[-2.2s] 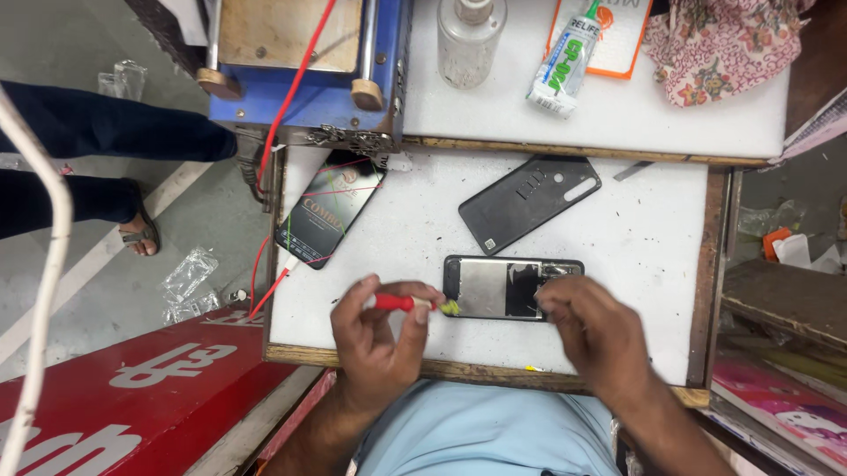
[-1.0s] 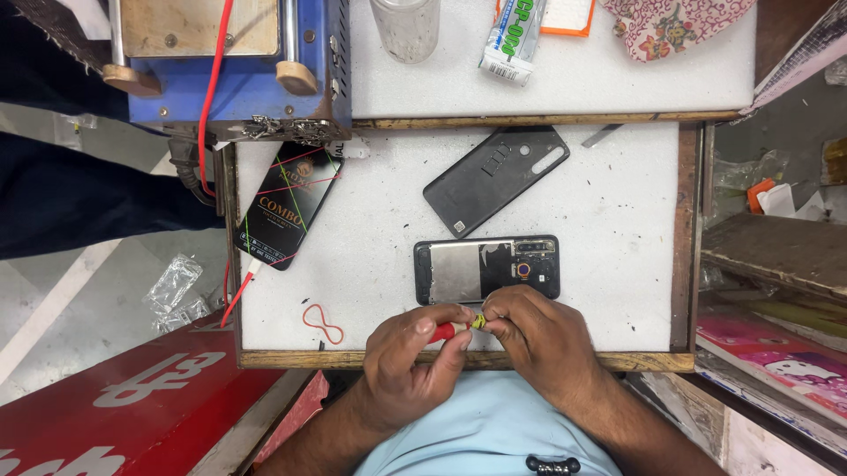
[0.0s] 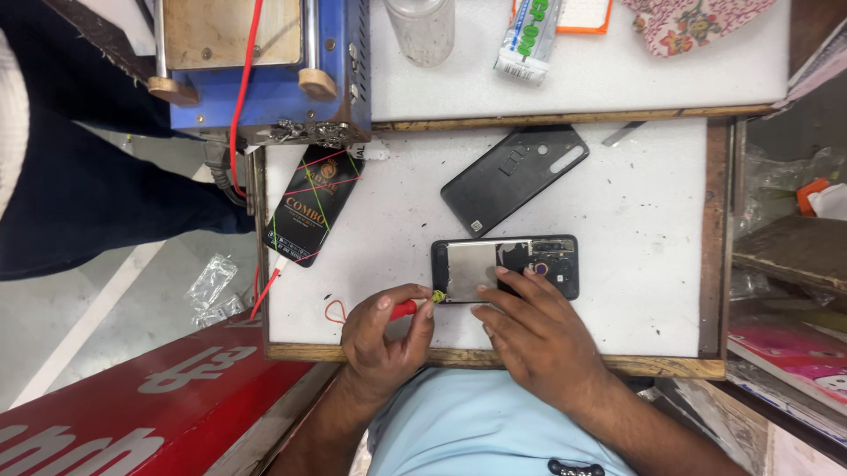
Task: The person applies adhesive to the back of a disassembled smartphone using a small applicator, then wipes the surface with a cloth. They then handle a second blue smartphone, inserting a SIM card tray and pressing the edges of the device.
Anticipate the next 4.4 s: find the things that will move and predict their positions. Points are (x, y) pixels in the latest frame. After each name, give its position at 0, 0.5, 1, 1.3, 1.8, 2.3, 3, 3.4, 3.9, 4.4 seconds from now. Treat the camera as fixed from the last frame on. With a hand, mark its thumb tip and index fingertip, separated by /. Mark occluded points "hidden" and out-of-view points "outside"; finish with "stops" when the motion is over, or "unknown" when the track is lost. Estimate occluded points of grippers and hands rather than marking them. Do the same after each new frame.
red-handled precision screwdriver: (408, 308) (421, 314) (447, 321) (440, 311) (442, 316) (441, 322) (358, 300) (360, 316) (484, 354) (484, 358)
left hand: (428, 300)/(387, 294) (439, 306)/(406, 302) (453, 342)/(468, 335) (434, 336)/(458, 321) (452, 333)/(469, 326) (444, 341)/(469, 334) (366, 305)/(339, 284) (371, 326)/(329, 296) (487, 364)/(472, 339) (498, 368)/(487, 353)
right hand: (489, 329)/(478, 304) (474, 334)/(466, 296) (474, 337)/(468, 295) (477, 334)/(467, 293) (475, 332)/(471, 287) (476, 323)/(467, 288) (447, 159)/(448, 157) (541, 252)/(542, 247) (514, 357)/(519, 348) (511, 356)/(518, 348)

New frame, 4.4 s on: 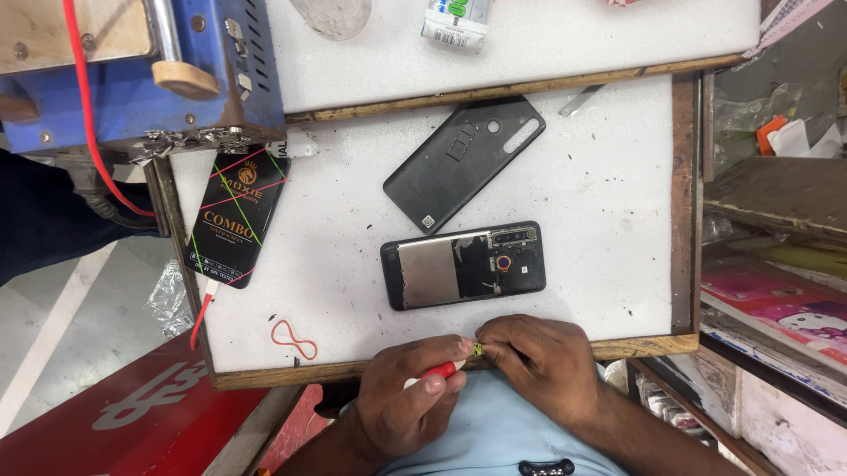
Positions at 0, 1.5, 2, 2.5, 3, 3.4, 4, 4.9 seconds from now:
red-handled precision screwdriver: (445, 370) (360, 305) (374, 319) (414, 342) (437, 369) (344, 317) (361, 303) (330, 268)
left hand: (465, 374)/(444, 373) (390, 299)/(342, 303) (402, 326)/(334, 297) (440, 351)/(380, 326) (475, 365)/(449, 374) (376, 305)/(316, 315) (387, 294)/(338, 303) (335, 274)/(285, 236)
right hand: (484, 346)/(490, 338) (498, 348)/(506, 354) (478, 344)/(480, 311) (477, 336)/(475, 321) (475, 336)/(475, 319) (490, 326)/(494, 323) (484, 333)/(486, 336) (482, 333)/(484, 327)

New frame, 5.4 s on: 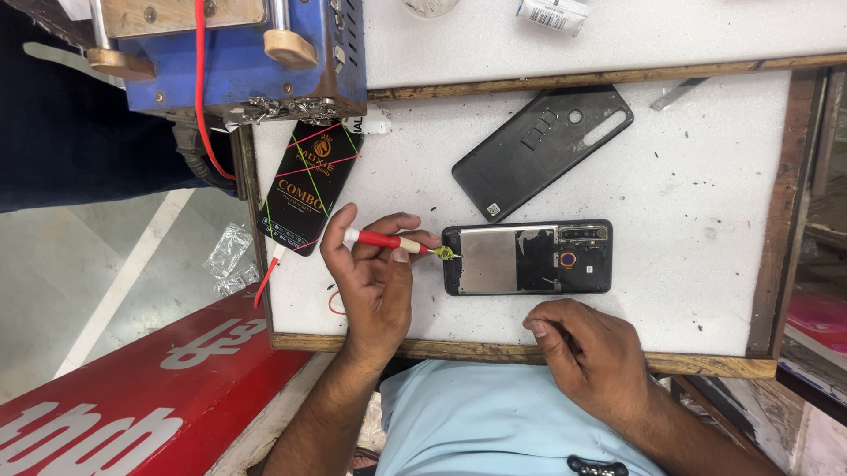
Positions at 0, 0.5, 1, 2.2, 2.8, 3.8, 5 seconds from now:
red-handled precision screwdriver: (394, 242) (397, 250) (404, 279) (444, 299) (441, 316) (509, 325) hidden
left hand: (400, 248)/(360, 208) (405, 254)/(367, 218) (423, 278)/(384, 255) (454, 302)/(479, 287) (473, 292)/(479, 282) (462, 285)/(474, 277) (458, 287)/(461, 275)
right hand: (535, 326)/(537, 321) (534, 326)/(535, 320) (535, 325)/(536, 320) (534, 318)/(512, 294) (485, 340)/(473, 305) (828, 294)/(845, 269) (747, 211)/(764, 222)

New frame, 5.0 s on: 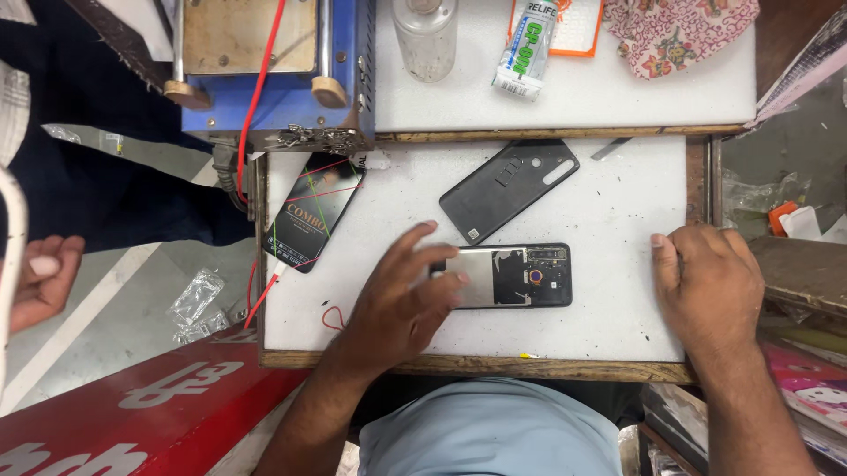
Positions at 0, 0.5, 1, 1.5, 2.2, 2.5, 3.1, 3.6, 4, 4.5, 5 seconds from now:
red-handled precision screwdriver: hidden (275, 296) (306, 261) (464, 276) (414, 267) stops
dark phone back cover: (510, 189) (510, 189) (510, 189) (510, 189) (531, 160) (532, 184) (484, 196) (419, 202) (438, 265) (512, 306) (512, 277)
red rubber band: (333, 319) (337, 339) (375, 254) (413, 174) stops
left hand: (449, 295)/(455, 277) (325, 305)/(323, 273) (346, 274)/(355, 240) (454, 321)/(457, 262) (511, 224)/(507, 159) (489, 231)/(519, 188) (494, 253)/(488, 161) (357, 214)/(453, 196) (379, 265)/(471, 259) (466, 302)/(543, 292) (519, 412)/(567, 397)
right hand: (661, 242)/(674, 251) (766, 260)/(753, 246) (657, 256)/(645, 252) (643, 297)/(633, 294) (622, 281)/(613, 278) (626, 275)/(617, 271) (638, 292)/(630, 286) (665, 282)/(658, 275) (793, 259)/(792, 243) (577, 263)/(575, 250) (717, 268)/(675, 280)

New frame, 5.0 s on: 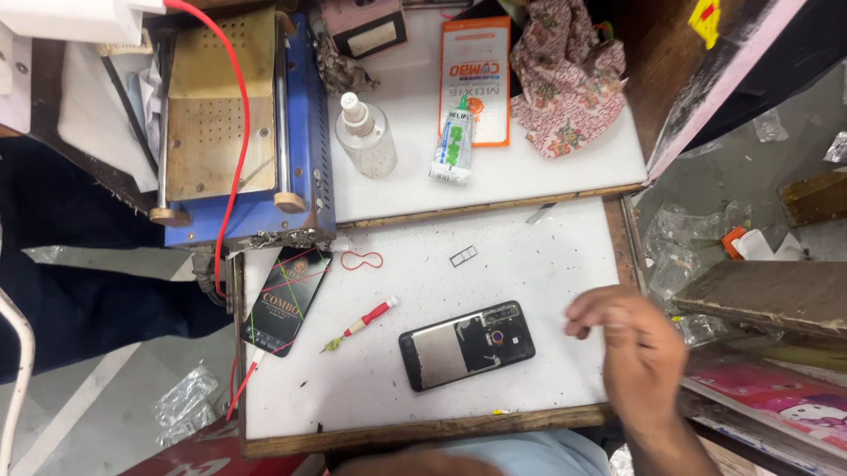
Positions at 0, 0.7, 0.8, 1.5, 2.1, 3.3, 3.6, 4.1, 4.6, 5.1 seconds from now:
red-handled precision screwdriver: (361, 324) (361, 324) (361, 324) (361, 324) (361, 324) (361, 324) (361, 324) (361, 324) (414, 271) (393, 159)
dark phone back cover: (452, 341) (441, 301) (382, 287) (484, 316) (428, 340) (470, 344) (471, 345) (468, 346) (460, 351) (478, 350)
pink floral cloth: (566, 79) (566, 79) (566, 79) (507, 284) (581, 143) (594, 107) stops
left hand: (453, 463)/(508, 445) (402, 330)/(462, 264) (350, 330)/(396, 256) (455, 321)/(497, 291) (435, 389)/(428, 330) (483, 392)/(483, 342) (484, 389)/(482, 343) (479, 383)/(474, 338) (421, 275)/(408, 271) (464, 377)/(450, 323)
right hand: (612, 311)/(586, 324) (421, 470)/(411, 438) (471, 339)/(461, 303) (489, 329)/(492, 322) (596, 118)/(605, 63) (518, 353)/(514, 330) (519, 355)/(514, 332) (509, 355)/(500, 311) stops

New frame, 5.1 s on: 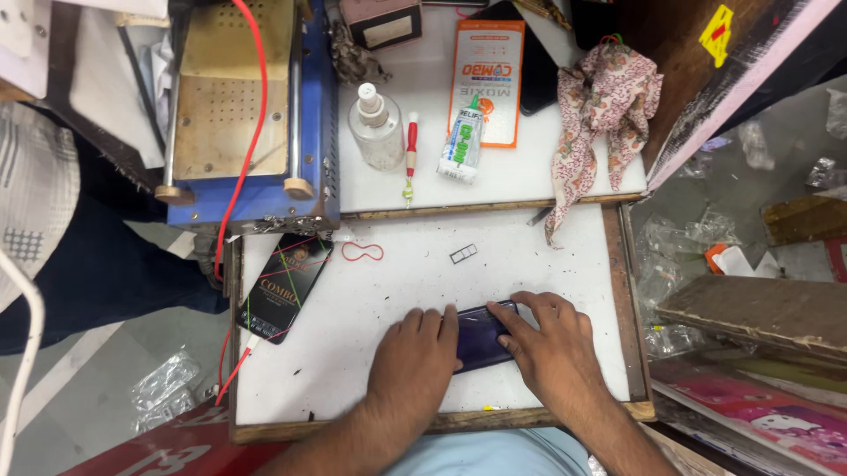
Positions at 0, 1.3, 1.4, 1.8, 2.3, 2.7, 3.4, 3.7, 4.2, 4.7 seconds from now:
black smartphone under repair: (472, 338) (543, 142) stops
bright blue smartphone: hidden hidden hidden hidden hidden (823, 194) (482, 305) (454, 317) (442, 337) (445, 354)
left hand: (460, 364)/(448, 310) (543, 256)/(548, 229) (509, 281)/(515, 258) (421, 316)/(425, 305) (408, 309)/(412, 303) (421, 344)/(427, 330) (411, 322)/(436, 307) (364, 287)/(400, 281) (371, 281)/(393, 270) (392, 283)/(420, 295)
right hand: (502, 345)/(492, 303) outside outside outside outside (630, 263)/(647, 284) (542, 272)/(529, 235) (531, 317)/(510, 282) (537, 343)/(499, 314) (533, 360)/(493, 340)

